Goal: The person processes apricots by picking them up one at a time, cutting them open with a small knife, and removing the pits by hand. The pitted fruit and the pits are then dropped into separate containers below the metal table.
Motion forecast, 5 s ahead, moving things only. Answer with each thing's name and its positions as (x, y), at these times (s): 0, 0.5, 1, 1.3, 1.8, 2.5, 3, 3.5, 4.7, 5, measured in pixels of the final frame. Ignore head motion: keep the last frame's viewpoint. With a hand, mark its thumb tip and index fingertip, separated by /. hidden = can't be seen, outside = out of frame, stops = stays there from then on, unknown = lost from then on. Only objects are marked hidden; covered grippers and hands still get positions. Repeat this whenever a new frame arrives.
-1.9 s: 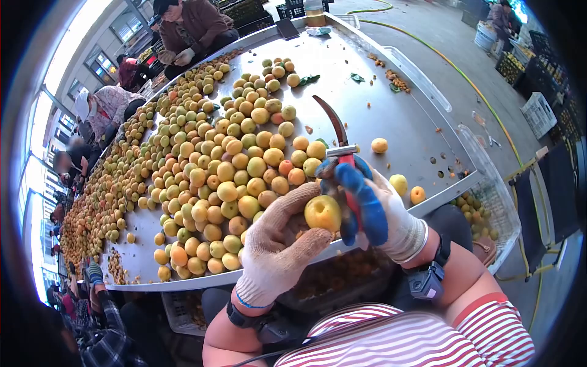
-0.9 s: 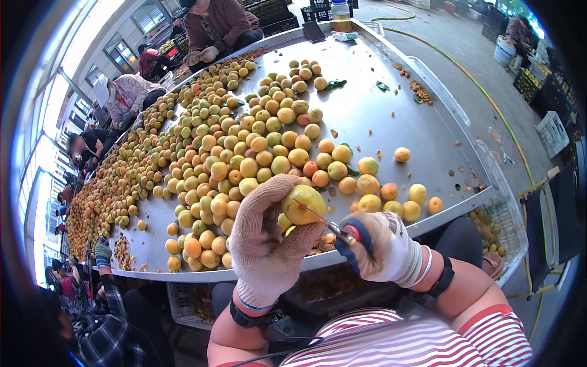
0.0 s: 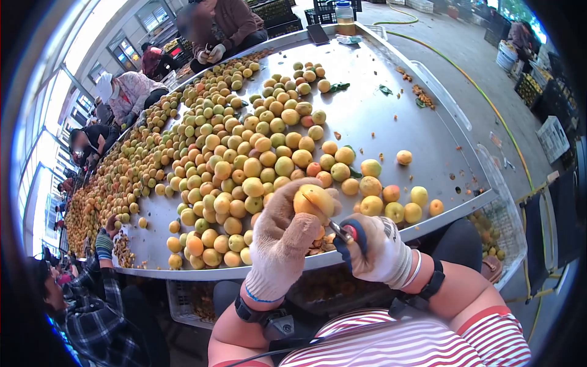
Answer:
curved knife with red handle: (338, 230) (330, 234) (350, 196) (360, 201) (377, 209) (469, 182) (470, 192) (432, 171) (426, 143) (407, 144)
large yellow apricot: (312, 203) (270, 190) (336, 220) (347, 218) (335, 220) (355, 234) (374, 240) hidden hidden hidden
left hand: (316, 221)/(312, 180) (259, 199)/(275, 169) (338, 230)/(331, 198) (341, 222)/(346, 205) (317, 202)/(344, 213) (356, 246)/(365, 211) (376, 246)/(378, 217) (373, 238)/(374, 207) (336, 195)/(326, 179) (332, 189)/(326, 172)
right hand: (343, 238)/(344, 227) (337, 239)/(336, 233) (339, 216)/(340, 198) (343, 219)/(348, 206) (351, 228)/(355, 213) (406, 201)/(399, 212) (421, 186)/(402, 202) (374, 201)/(386, 176) (405, 144)/(395, 155) (396, 153)/(389, 153)

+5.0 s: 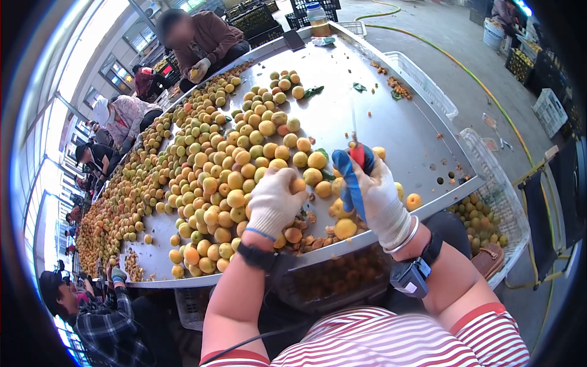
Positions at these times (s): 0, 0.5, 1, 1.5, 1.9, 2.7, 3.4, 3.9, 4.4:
curved knife with red handle: (355, 145) (307, 202) (305, 219) (296, 211) (300, 224) (293, 234) (297, 213) (308, 195) (324, 179)
small orange apricot: (297, 185) (267, 214) (268, 225) (272, 222) (255, 210) (262, 212) (226, 214) (288, 227) (312, 208)
left hand: (301, 194)/(294, 179) (269, 227)/(279, 189) (279, 233)/(281, 206) (279, 224)/(286, 205) (270, 226)/(257, 187) (247, 211)/(272, 196) (246, 224)/(222, 190) (300, 244)/(287, 210) (278, 206)/(284, 193)
right hand: (342, 156)/(338, 156) (312, 211)/(305, 213) (306, 228)/(301, 231) (310, 206)/(306, 246) (307, 231)/(301, 230) (300, 239)/(299, 233) (299, 223)/(303, 220) (304, 222)/(298, 219) (318, 216)/(311, 205)

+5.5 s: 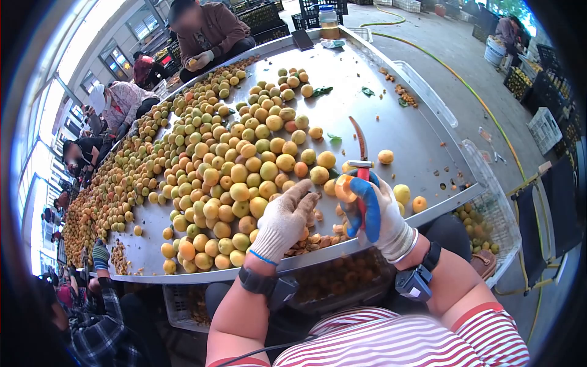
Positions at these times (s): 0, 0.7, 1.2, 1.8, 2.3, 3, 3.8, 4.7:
curved knife with red handle: (361, 164) (376, 147) (378, 147) (350, 188) (337, 217) (334, 217) (319, 230) (327, 197)
small orange apricot: (346, 188) (344, 265) hidden hidden hidden hidden hidden hidden
red-orange apricot: (301, 170) (301, 170) (306, 167) (317, 210) (308, 226) (317, 223) (290, 207) (288, 209)
left hand: (309, 195)/(312, 190) (341, 263)/(337, 249) (306, 174)/(298, 163) (315, 229)/(320, 184) (320, 243)/(317, 202) (330, 231)/(320, 205) (289, 220)/(290, 182) (302, 223)/(282, 184)
right hand: (352, 179)/(343, 179) (366, 159)/(354, 159) (367, 160)/(359, 154) (354, 197)/(340, 196) (340, 224)/(328, 228) (331, 226)/(320, 222) (324, 242)/(317, 226) (323, 214)/(317, 211)

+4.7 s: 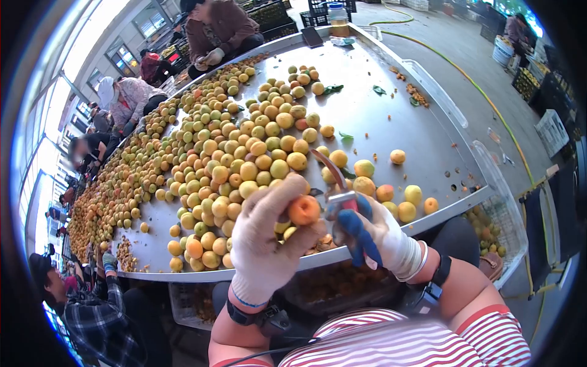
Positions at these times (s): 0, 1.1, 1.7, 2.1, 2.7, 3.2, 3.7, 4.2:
curved knife with red handle: (342, 197) (346, 199) (361, 180) (357, 184) (416, 139) (419, 137) (412, 146) (417, 144)
red-orange apricot: (304, 210) (326, 222) (348, 201) (346, 204) (372, 291) hidden hidden hidden
left hand: (316, 225)/(297, 184) (338, 221)/(331, 206) (308, 191)/(316, 186) (305, 188)/(311, 183) (366, 272)/(367, 255) (339, 126)/(334, 117) (334, 163)/(320, 151) (322, 133)/(314, 133)
right hand: (338, 215)/(331, 212) (344, 214)/(332, 209) (356, 191)/(343, 189) (351, 199)/(340, 192) (401, 148)/(389, 147) (411, 142)/(396, 147) (400, 153)/(391, 154) (404, 150)/(391, 153)

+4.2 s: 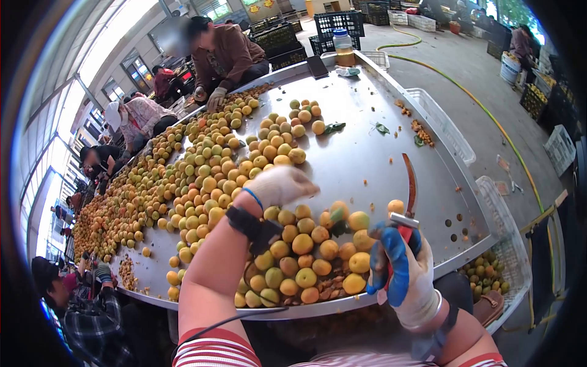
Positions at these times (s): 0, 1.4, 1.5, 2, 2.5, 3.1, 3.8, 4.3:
curved knife with red handle: (405, 220) (400, 211) (400, 212) (358, 250) (325, 305) (329, 293) (319, 299) (309, 300)
yellow-green apricot: hidden (310, 172) (317, 173) (315, 271) (294, 314) (301, 302) (275, 285) (266, 289)
left hand: (314, 186)/(307, 183) (315, 177)/(309, 163) (322, 179)/(316, 164) (321, 291)/(326, 240) (298, 331)/(308, 289) (317, 313)/(312, 287) (288, 311)/(285, 252) (269, 316)/(279, 253)
right hand: (388, 229)/(375, 229) (386, 221)/(376, 214) (387, 222)/(377, 212) (363, 262)/(346, 254) (326, 314)/(320, 314) (326, 301)/(323, 297) (320, 304)/(316, 305) (308, 308)/(314, 298)

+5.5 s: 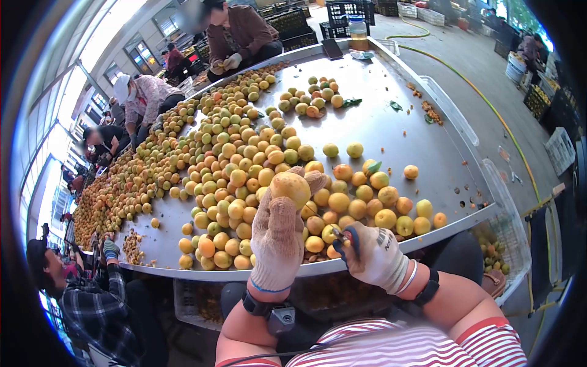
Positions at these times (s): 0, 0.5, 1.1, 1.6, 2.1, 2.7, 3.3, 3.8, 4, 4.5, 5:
curved knife with red handle: (341, 236) (368, 201) (385, 205) (397, 196) (396, 237) (480, 205) (429, 189) (427, 178) (425, 180) (447, 166) (358, 206)
yellow-green apricot: (289, 191) (347, 219) (354, 227) (354, 230) (340, 227) (384, 251) (376, 250) hidden hidden hidden hidden
small yellow-green apricot: hidden hidden hidden hidden hidden (333, 233) (333, 233) (333, 233) (333, 233) (352, 228) (341, 203)
left hand: (282, 199)/(296, 172) (358, 234)/(338, 198) (352, 229)/(349, 215) (332, 206)/(359, 222) (331, 228)/(352, 203) (385, 258)/(390, 227) (371, 247)/(378, 218) (377, 241)/(381, 214) (378, 243)/(379, 208) (357, 217)/(357, 207) (356, 233)/(339, 213)
right hand: (343, 242)/(349, 234) (354, 225)/(356, 205) (366, 214)/(365, 207) (366, 221)/(368, 206) (375, 251)/(371, 242) (432, 204)/(415, 213) (400, 189)/(390, 213) (395, 184)/(393, 196) (394, 180)/(391, 199) (423, 157)/(424, 187) (347, 222)/(348, 212)

